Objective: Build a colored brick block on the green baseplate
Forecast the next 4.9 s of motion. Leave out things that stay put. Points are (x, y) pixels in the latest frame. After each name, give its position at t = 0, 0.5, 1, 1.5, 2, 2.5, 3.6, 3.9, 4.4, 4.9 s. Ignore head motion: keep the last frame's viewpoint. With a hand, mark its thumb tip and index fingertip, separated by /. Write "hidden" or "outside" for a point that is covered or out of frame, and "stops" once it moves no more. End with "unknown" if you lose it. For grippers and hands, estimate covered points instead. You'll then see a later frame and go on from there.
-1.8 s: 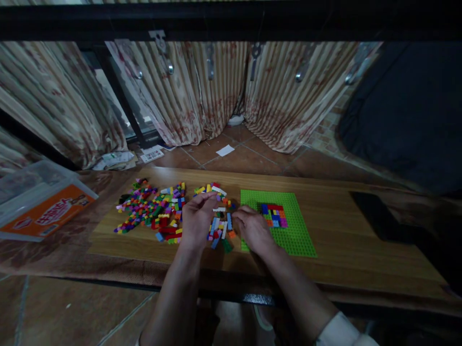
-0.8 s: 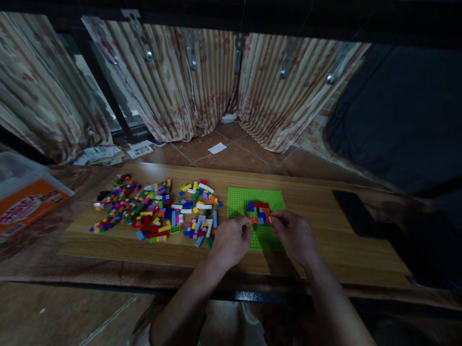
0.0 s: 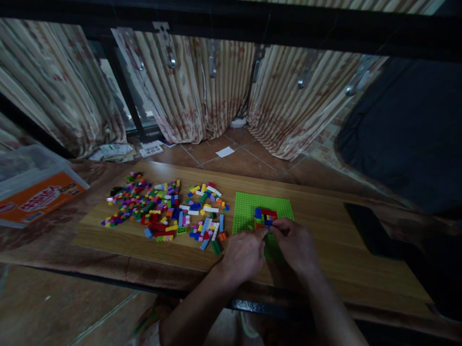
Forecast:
light blue brick: (222, 223) (222, 223) (222, 223) (222, 223) (222, 223) (222, 223) (225, 216) (226, 214) (234, 206) (274, 207)
left hand: (263, 243)/(269, 231) (255, 236)/(260, 228) (249, 231)/(253, 222) (246, 230)/(251, 221) (219, 204)/(222, 197) (184, 189)/(185, 186) (204, 222)/(206, 223) (203, 218)/(205, 219) (211, 210)/(214, 210) (241, 221)/(245, 218)
right hand: (273, 226)/(270, 228) (280, 220)/(282, 226) (273, 225)/(279, 227) (274, 223)/(278, 227) (278, 207)/(272, 211) (226, 237)/(226, 231) (226, 219)/(225, 217) (225, 217)/(223, 213) (238, 211)/(234, 199) (277, 211)/(273, 204)

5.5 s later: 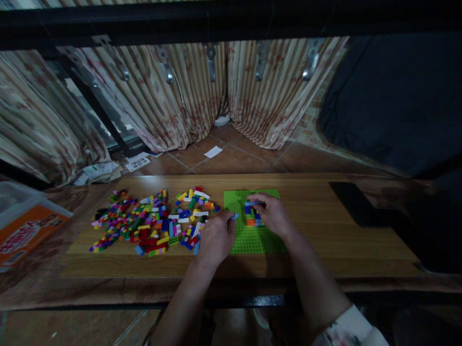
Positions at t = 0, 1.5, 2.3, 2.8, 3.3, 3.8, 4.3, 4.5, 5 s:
small light blue brick: (235, 217) (237, 215) (243, 209) (246, 205) stops
left hand: (233, 221)/(237, 220) (236, 219)/(239, 215) (240, 210)/(241, 199) (245, 204)/(248, 202) (245, 205)/(248, 202) (232, 204)/(231, 197) (182, 196)/(180, 193) (179, 197)/(178, 194) (183, 199)/(182, 195)
right hand: (255, 205)/(245, 200) (251, 203)/(248, 202) (262, 204)/(257, 205) (260, 206)/(257, 207) (257, 205)/(255, 203) (290, 189)/(288, 190) (229, 222)/(225, 220) (218, 238)/(212, 234) (216, 237)/(214, 239)

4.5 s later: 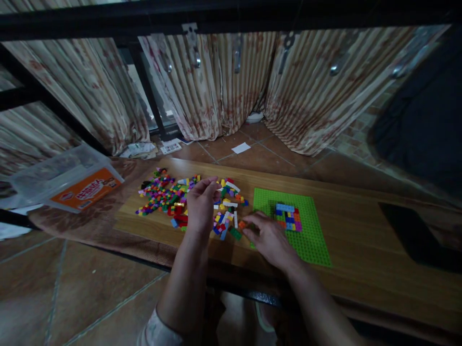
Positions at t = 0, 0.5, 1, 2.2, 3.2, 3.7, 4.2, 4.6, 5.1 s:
orange brick: (242, 225) (244, 223) (265, 209) (241, 221) stops
lime green brick: (203, 222) (203, 222) (203, 222) (203, 222) (203, 222) (203, 222) (207, 212) (302, 200) (305, 206)
left hand: (220, 181)/(218, 179) (224, 184)/(221, 181) (231, 185)/(229, 183) (180, 181)/(179, 178) (137, 190)/(136, 185) (128, 193)/(127, 188) (132, 190)/(130, 188) (153, 186)/(152, 183) (175, 184)/(174, 180)
right hand: (245, 229)/(240, 224) (243, 228)/(240, 229) (266, 213)/(262, 210) (247, 212)/(243, 207) (232, 204)/(232, 204) (203, 228)/(201, 222) (209, 214)/(210, 213) (306, 198)/(305, 194) (301, 209)/(300, 206)

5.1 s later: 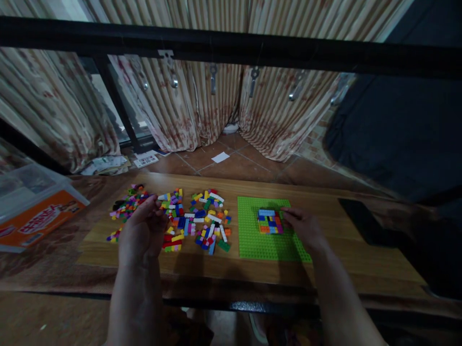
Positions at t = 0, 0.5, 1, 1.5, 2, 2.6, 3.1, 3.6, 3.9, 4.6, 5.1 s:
red brick: hidden hidden hidden hidden hidden (176, 244) (176, 244) (176, 244) (176, 244) (175, 245) (198, 234)
yellow brick: (178, 237) (178, 237) (178, 237) (178, 237) (178, 237) (178, 237) (178, 237) (178, 237) (178, 237) (183, 235) (187, 233)
left hand: (155, 202)/(155, 198) (156, 202)/(157, 197) (156, 202)/(157, 197) (159, 202)/(160, 198) (155, 202)/(155, 198) (154, 203)/(154, 199) (153, 202)/(152, 199) (154, 203)/(152, 199) (139, 206)/(137, 202) (108, 214)/(105, 212) (107, 215)/(105, 214)
right hand: (281, 213)/(279, 210) (277, 212)/(274, 210) (275, 212)/(274, 211) (276, 211)/(276, 211) (273, 204)/(269, 202) (205, 260)/(200, 262) (217, 241)/(211, 243) (201, 243)/(197, 240) (203, 240)/(197, 237) (175, 249)/(174, 238) (203, 239)/(197, 231)

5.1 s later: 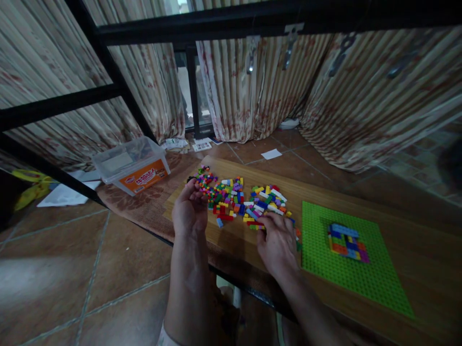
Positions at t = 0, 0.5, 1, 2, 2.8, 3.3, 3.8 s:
red brick: (257, 223) (256, 223) (258, 226) (283, 209) hidden hidden hidden
left hand: (195, 183)/(194, 182) (201, 181)/(200, 181) (211, 182)/(212, 179) (283, 215)/(282, 224) (292, 208)/(294, 217) (293, 211)/(294, 220) (276, 203)/(275, 211)
right hand: (262, 230)/(256, 220) (256, 229)/(253, 220) (255, 230)/(256, 222) (287, 212)/(279, 210) (301, 212)/(291, 216) (300, 210)/(290, 215) unknown

